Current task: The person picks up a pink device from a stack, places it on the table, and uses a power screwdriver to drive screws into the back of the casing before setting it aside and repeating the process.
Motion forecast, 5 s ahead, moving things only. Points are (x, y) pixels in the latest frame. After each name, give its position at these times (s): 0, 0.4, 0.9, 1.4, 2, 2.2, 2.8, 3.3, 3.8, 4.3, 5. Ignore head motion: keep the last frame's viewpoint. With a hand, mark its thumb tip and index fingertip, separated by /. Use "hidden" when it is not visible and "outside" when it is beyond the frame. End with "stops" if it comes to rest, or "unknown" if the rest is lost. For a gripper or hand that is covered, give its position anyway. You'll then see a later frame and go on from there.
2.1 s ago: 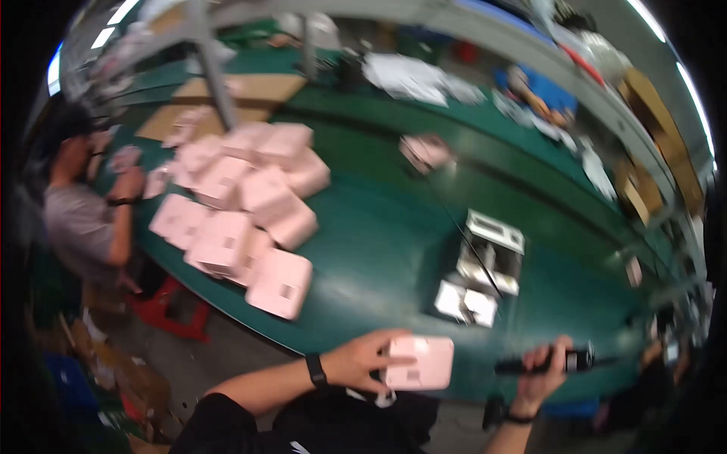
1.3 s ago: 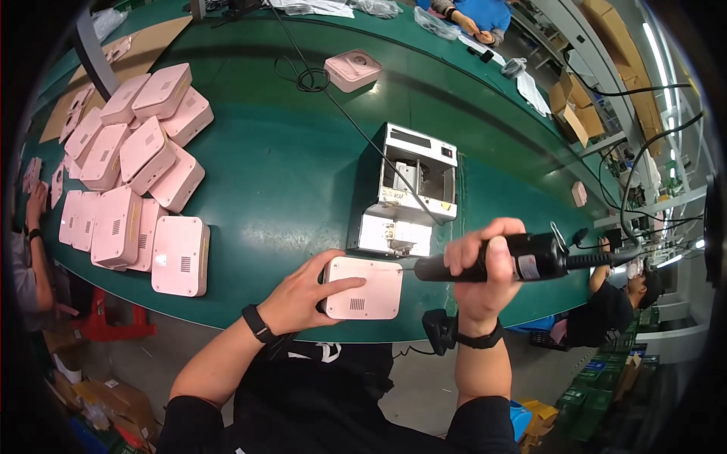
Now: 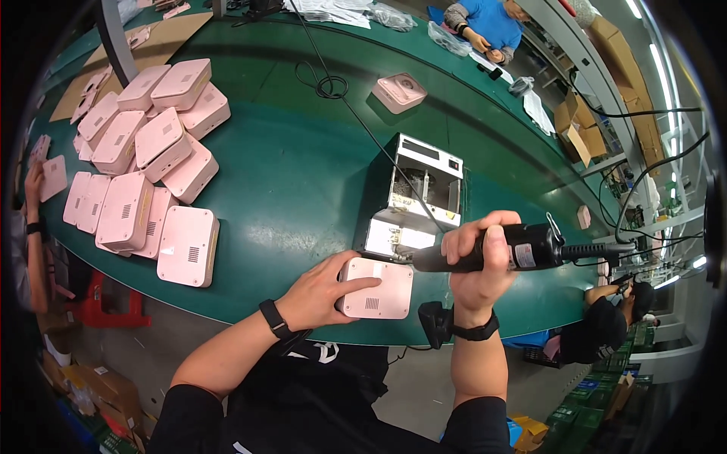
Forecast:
black power screwdriver: (494, 250) (473, 256) (478, 263) (489, 259) (476, 269) (465, 270) (465, 274) (474, 282) (461, 276) (458, 281) (467, 282)
pink plastic device: (376, 289) (378, 290) (379, 292) (395, 293) stops
right hand: (494, 228)/(487, 222) (469, 238)/(465, 232) (476, 246)/(473, 239) (495, 237)/(482, 228) (481, 256)/(469, 239) (467, 255)/(458, 241) (471, 263)/(460, 247) (484, 272)/(474, 252) (462, 267)/(456, 247) (471, 276)/(458, 257) (506, 289)/(486, 265)

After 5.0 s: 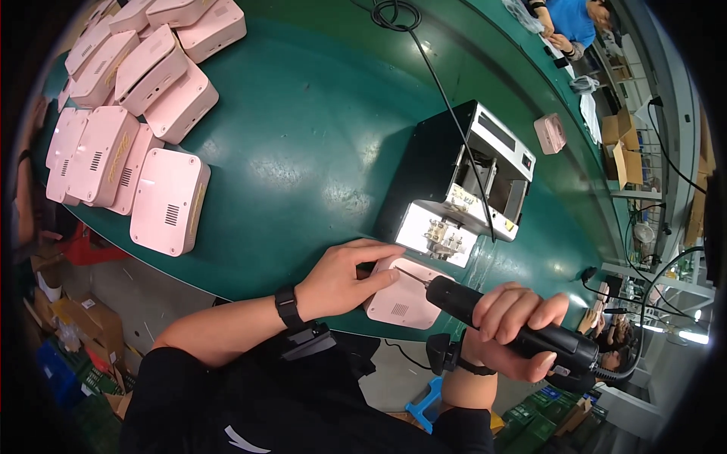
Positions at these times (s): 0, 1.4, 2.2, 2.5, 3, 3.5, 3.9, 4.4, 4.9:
black power screwdriver: (513, 328) (509, 332) (500, 329) (494, 337) (560, 331) (539, 348) (513, 364) (512, 358) (545, 314)
pink plastic device: (408, 293) (408, 294) (406, 296) (406, 294) (393, 282) (393, 273) stops
left hand: (391, 277)/(401, 251) (393, 278)/(403, 254) (391, 285)/(403, 255) (391, 282)/(403, 253) (370, 296)/(380, 241) (356, 296)/(392, 262) stops
right hand: (553, 355)/(539, 313) (528, 399)/(541, 330) (520, 379)/(523, 314) (504, 385)/(510, 320) (583, 321)/(574, 297) (554, 335)/(544, 316) (524, 365)/(520, 340) (516, 353)/(516, 331) (568, 300)/(552, 275)

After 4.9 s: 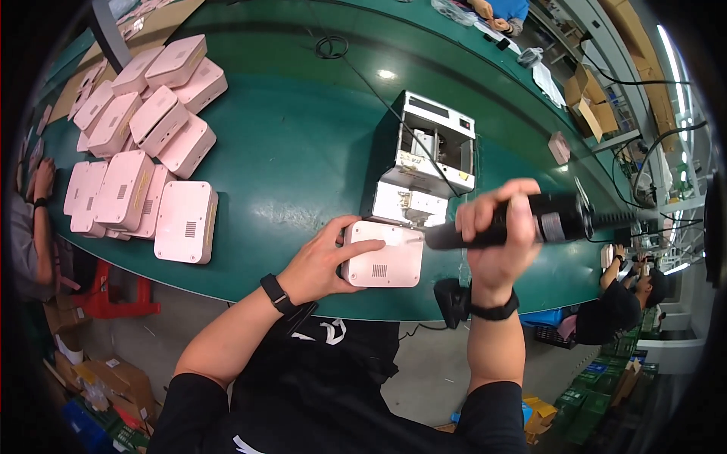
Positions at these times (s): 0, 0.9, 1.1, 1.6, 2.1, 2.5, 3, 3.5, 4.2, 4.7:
black power screwdriver: (511, 225) (487, 311) (479, 308) (474, 291) (502, 221) (455, 316) (414, 321) (532, 326) (526, 309) (535, 229)
pink plastic device: (383, 254) (382, 253) (381, 253) (381, 253) (380, 255) (376, 255) (374, 255) (310, 248) (325, 42) (325, 42)
pink plastic device: (185, 221) (185, 221) (185, 221) (185, 221) (185, 221) (185, 221) (185, 221) (185, 221) (192, 219) (357, 273)
left hand: (360, 283)/(382, 245) (360, 282)/(382, 245) (360, 284)/(382, 246) (361, 283)/(383, 246) (361, 285)/(383, 246) (364, 284)/(385, 245) (363, 285)/(383, 247) (301, 263)/(308, 242) (219, 241)/(199, 198) (329, 299)/(359, 267)
right hand: (522, 202)/(504, 192) (500, 324)/(491, 286) (488, 320)/(483, 285) (483, 295)/(475, 266) (527, 198)/(505, 188) (473, 344)/(463, 287) (393, 354)/(412, 295) (570, 328)/(546, 302) (545, 299)/(533, 289) (545, 206)/(530, 192)

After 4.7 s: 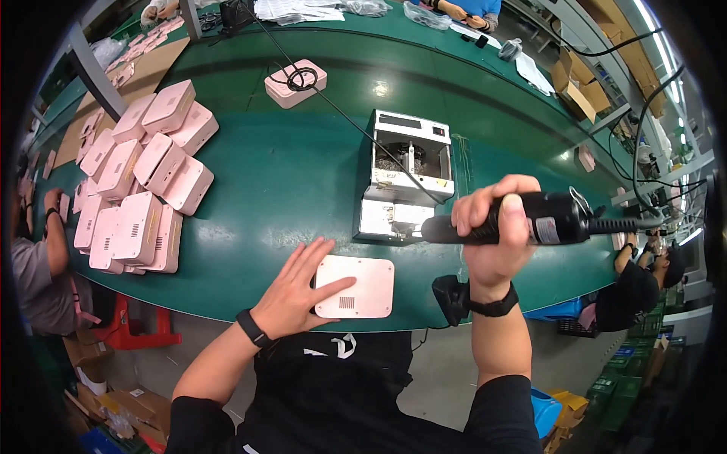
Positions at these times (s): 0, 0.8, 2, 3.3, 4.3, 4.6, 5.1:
black power screwdriver: (509, 224) (475, 227) (469, 218) (480, 191) (503, 240) (514, 187) (480, 249)
pink plastic device: (354, 287) (367, 273) (380, 271) (382, 271) (381, 278) (381, 286) (366, 303)
left hand: (331, 314)/(354, 280) (350, 301)/(368, 260) (369, 300)/(387, 261) (369, 300)/(386, 261) (370, 305)/(385, 268) (365, 309)/(383, 277) (350, 330)/(366, 292)
right hand: (515, 198)/(500, 187) (472, 206)/(466, 205) (466, 194)/(456, 189) (478, 162)/(467, 162) (541, 237)/(515, 211) (569, 206)/(545, 167) (486, 233)/(479, 222)

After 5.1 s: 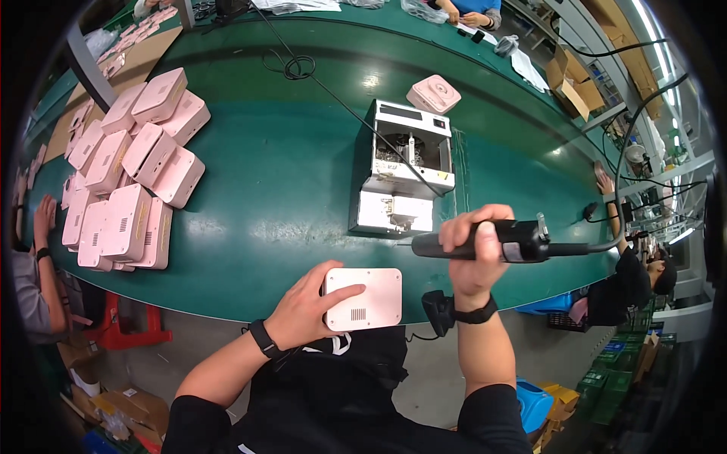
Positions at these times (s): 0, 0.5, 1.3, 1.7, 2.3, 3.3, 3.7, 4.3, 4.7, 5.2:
black power screwdriver: (483, 243) (579, 238) (490, 221) (477, 224) (500, 225) (451, 233) (497, 225) (492, 276) (473, 282) (490, 205)
pink plastic device: (363, 299) (380, 282) (381, 269) (382, 270) (387, 269) (397, 269) (371, 269) (359, 262) stops
left hand: (347, 326)/(364, 287) (359, 312)/(381, 272) (365, 298)/(383, 258) (366, 299)/(384, 258) (371, 298)/(389, 259) (381, 294)/(400, 260) (355, 297)/(373, 258) (344, 291)/(358, 251) stops
right hand: (489, 227)/(481, 216) (624, 262)/(608, 210) (498, 190)/(479, 186) (476, 203)/(463, 198) (507, 196)/(491, 190) (442, 222)/(435, 209) (506, 197)/(488, 188) (506, 260)/(487, 248) (476, 276)/(466, 260) (511, 178)/(491, 173)

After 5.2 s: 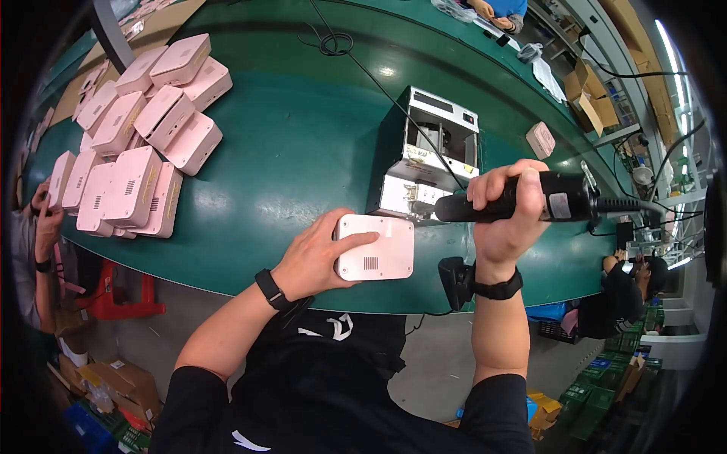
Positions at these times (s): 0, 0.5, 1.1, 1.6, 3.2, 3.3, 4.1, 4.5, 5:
black power screwdriver: (517, 201) (495, 279) (575, 262) (533, 213) (481, 291) (480, 292) (522, 214) (496, 283) (481, 270)
pink plastic device: (375, 247) (382, 247) (382, 248) (380, 249) (384, 248) (384, 249) (404, 257) stops
left hand: (356, 276)/(376, 236) (366, 276)/(385, 237) (366, 277)/(385, 238) (362, 278)/(382, 238) (365, 275)/(385, 237) (365, 275)/(385, 237) (384, 282)/(408, 247) stops
right hand: (539, 178)/(520, 171) (512, 274)/(490, 252) (626, 283)/(601, 231) (565, 193)/(540, 180) (493, 284)/(476, 262) (492, 286)/(476, 264) (542, 179)/(518, 175) (540, 276)/(501, 254) (517, 255)/(479, 240)

